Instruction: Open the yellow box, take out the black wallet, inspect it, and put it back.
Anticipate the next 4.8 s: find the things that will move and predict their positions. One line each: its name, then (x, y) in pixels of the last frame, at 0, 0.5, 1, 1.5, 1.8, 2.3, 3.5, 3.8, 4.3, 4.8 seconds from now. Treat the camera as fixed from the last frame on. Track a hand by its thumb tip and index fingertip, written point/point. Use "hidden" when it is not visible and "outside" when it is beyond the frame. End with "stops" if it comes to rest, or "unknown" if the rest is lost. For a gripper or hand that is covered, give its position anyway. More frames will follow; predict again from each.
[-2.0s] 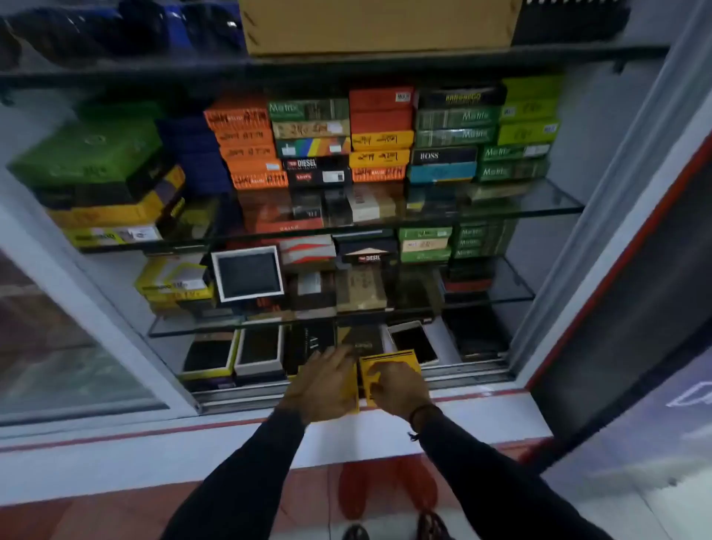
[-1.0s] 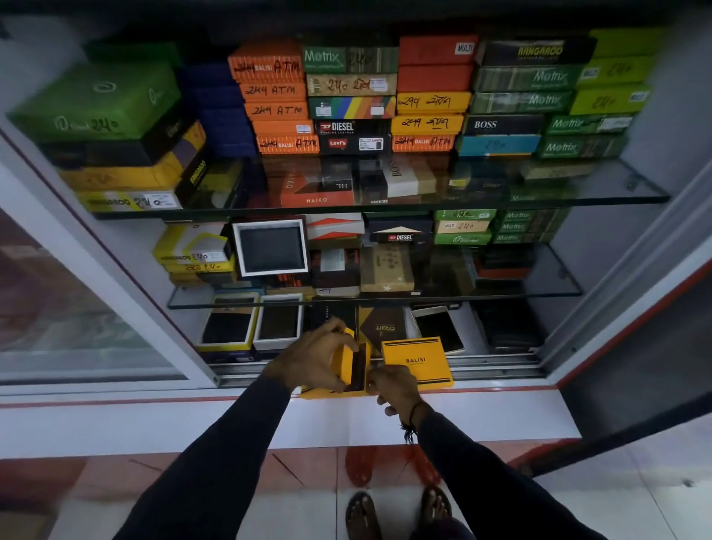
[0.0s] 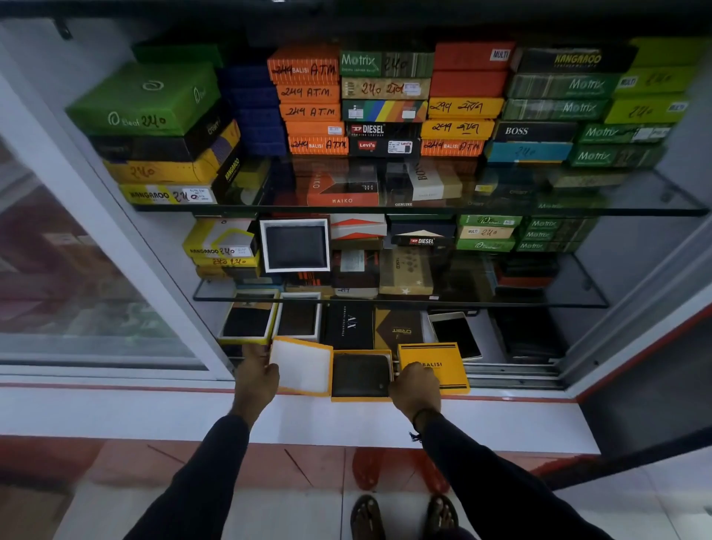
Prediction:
yellow box lid: (301, 366) (321, 379) (350, 378) (357, 375) (358, 375) (359, 376) (365, 384) stops
yellow box tray: (362, 375) (384, 362) (369, 370) (359, 371) (360, 372) (360, 372) (365, 380) stops
black wallet: (360, 375) (383, 362) (368, 370) (357, 371) (358, 374) (358, 365) (373, 358) (363, 354) (372, 334) (398, 362)
left hand: (269, 367)/(267, 354) (293, 381)/(291, 389) (329, 380)/(328, 380) (346, 413)/(340, 357) (349, 406)/(343, 367) (342, 400)/(336, 344) (339, 355)/(354, 348) (331, 361)/(337, 347) (354, 348)/(355, 335) (368, 368)/(380, 349)
right hand: (394, 380)/(398, 384) (415, 369)/(419, 385) (396, 374)/(404, 382) (371, 371)/(378, 356) (367, 383)/(378, 355) (370, 355)/(376, 343) (389, 352)/(377, 358) (409, 354)/(402, 356) (377, 348)/(376, 347) (415, 353)/(403, 353)

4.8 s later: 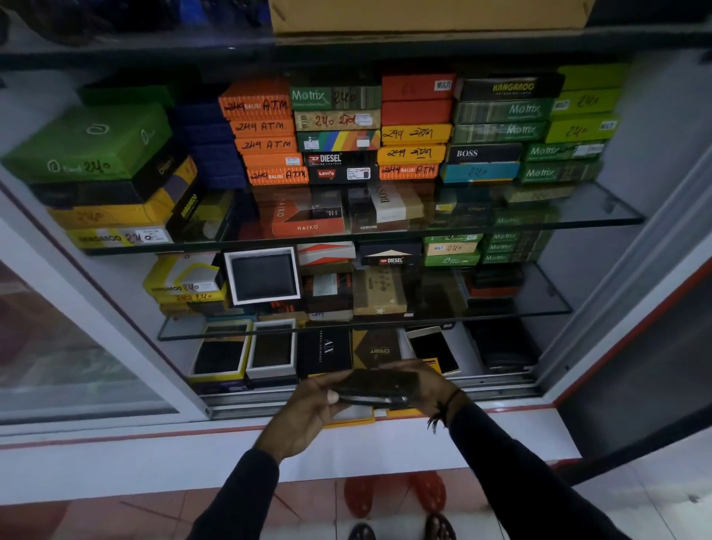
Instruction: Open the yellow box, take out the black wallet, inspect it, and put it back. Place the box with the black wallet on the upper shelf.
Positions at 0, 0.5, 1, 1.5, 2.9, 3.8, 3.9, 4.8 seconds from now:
yellow box lid: (348, 416) (348, 416) (348, 416) (348, 416) (361, 343) (362, 270) stops
yellow box tray: (348, 413) (348, 413) (348, 413) (348, 413) (361, 343) (362, 270) stops
black wallet: (374, 387) (366, 391) (353, 378) (358, 383) (362, 344) (363, 270) stops
left hand: (344, 396)/(356, 374) (329, 395)/(338, 379) (328, 386)/(327, 377) (332, 404)/(334, 382) (343, 351)/(330, 337) (341, 276)/(328, 265) (351, 303)/(346, 295) (446, 411)/(446, 360)
right hand: (391, 375)/(379, 376) (375, 360)/(366, 373) (368, 383)/(369, 373) (385, 387)/(379, 370) (385, 340)/(400, 326) (394, 271)/(403, 267) (417, 292)/(418, 293) (448, 405)/(446, 405)

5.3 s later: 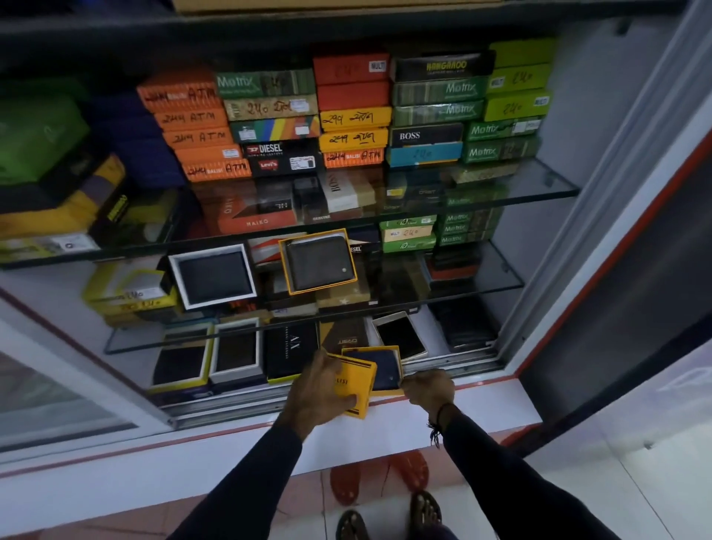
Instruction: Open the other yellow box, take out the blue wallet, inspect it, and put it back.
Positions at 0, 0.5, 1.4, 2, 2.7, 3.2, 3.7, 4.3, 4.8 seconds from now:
yellow box tray: (375, 371) (374, 372) (375, 375) (346, 380) (348, 386) stops
blue wallet: (377, 369) (377, 369) (374, 373) (346, 379) (351, 365) (348, 360) (348, 366) (327, 364) (323, 369)
left hand: (358, 401)/(342, 372) (362, 430)/(365, 388) (312, 399)/(316, 402) (339, 420)/(328, 372) (335, 400)/(324, 355) (332, 388)/(319, 349) (321, 377)/(335, 366) (315, 386)/(313, 369) (299, 390)/(301, 374)
right hand: (397, 381)/(406, 393) (397, 388)/(408, 391) (409, 386)/(414, 402) (369, 382)/(376, 384) (366, 358)/(374, 356) (367, 359)/(366, 360) (357, 361)/(344, 358) (346, 378)/(341, 376) (357, 368)/(355, 364)

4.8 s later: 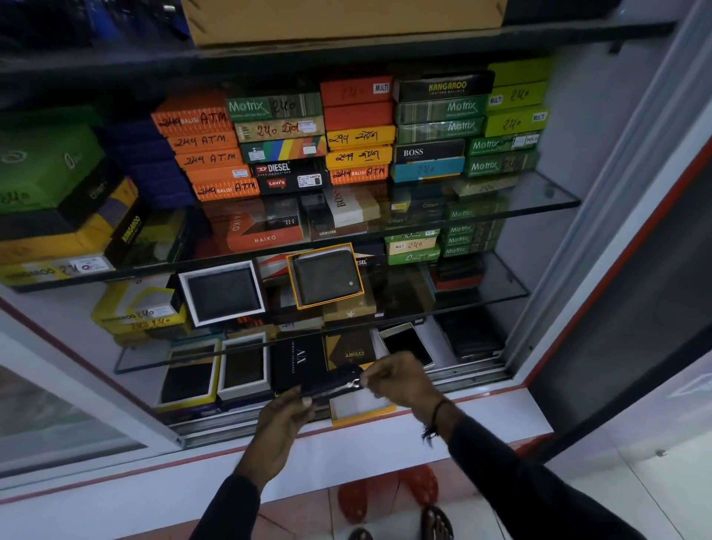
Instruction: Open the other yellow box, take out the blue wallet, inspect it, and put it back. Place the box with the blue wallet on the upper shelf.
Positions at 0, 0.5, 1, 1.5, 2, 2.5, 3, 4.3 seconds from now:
yellow box lid: (362, 403) (362, 403) (362, 403) (362, 403) (362, 403) (357, 393) (382, 380) (411, 255)
yellow box tray: (362, 401) (362, 401) (362, 401) (362, 401) (362, 401) (357, 391) (382, 380) (411, 255)
blue wallet: (333, 383) (345, 388) (349, 387) (358, 376) (361, 376) (357, 390) (383, 378) (409, 257)
left hand: (309, 405)/(310, 389) (323, 416)/(337, 398) (333, 420)/(321, 378) (343, 396)/(340, 375) (339, 395)/(338, 378) (340, 389)/(336, 394) (366, 382)/(356, 387) (385, 273)/(377, 266)
right hand: (366, 381)/(364, 378) (376, 373)/(367, 367) (379, 364)/(366, 376) (373, 375)/(381, 369) (386, 380)/(386, 365) (374, 385)/(383, 381) (402, 381)/(411, 379) (442, 259)/(440, 264)

